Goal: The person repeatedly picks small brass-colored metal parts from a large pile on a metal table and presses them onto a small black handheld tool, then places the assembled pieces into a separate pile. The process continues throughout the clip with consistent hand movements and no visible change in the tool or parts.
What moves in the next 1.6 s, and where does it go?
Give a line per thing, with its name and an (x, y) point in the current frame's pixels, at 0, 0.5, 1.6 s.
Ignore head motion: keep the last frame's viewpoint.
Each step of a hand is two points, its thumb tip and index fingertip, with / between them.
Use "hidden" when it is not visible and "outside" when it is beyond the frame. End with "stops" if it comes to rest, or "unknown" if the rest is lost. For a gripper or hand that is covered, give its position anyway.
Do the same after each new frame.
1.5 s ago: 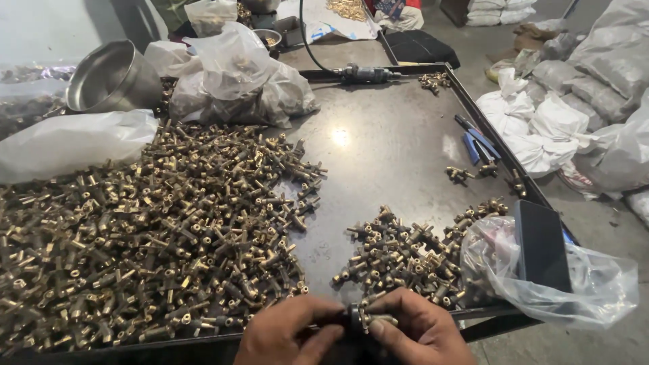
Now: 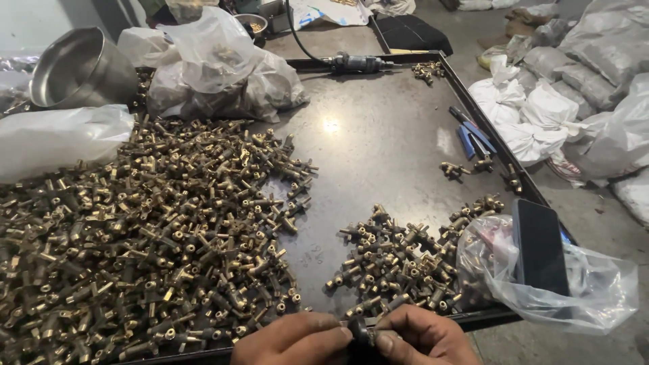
small black knob tool: (357, 336) (295, 308) (341, 308)
brass valve fitting: (373, 333) (340, 260) hidden
left hand: (336, 347)/(339, 332) (283, 326)/(280, 310) (326, 322)/(324, 304)
right hand: (386, 339)/(382, 332) (364, 273)/(351, 256) (386, 307)/(377, 292)

